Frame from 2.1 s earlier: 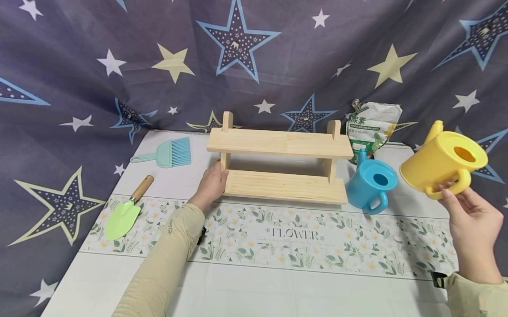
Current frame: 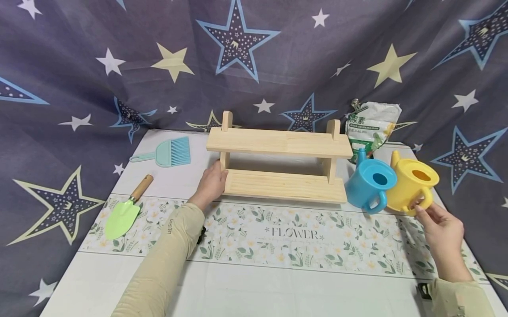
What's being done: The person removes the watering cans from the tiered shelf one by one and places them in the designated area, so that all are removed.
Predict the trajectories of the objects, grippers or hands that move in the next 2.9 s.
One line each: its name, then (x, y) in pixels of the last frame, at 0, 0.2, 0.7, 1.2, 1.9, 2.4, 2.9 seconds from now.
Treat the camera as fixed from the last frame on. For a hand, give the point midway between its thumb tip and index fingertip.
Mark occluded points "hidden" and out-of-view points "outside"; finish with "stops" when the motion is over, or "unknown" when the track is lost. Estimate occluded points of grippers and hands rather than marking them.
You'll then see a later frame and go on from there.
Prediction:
right hand: (412, 202) (412, 203) (407, 206) (401, 210) (401, 210) (402, 211) (423, 206)

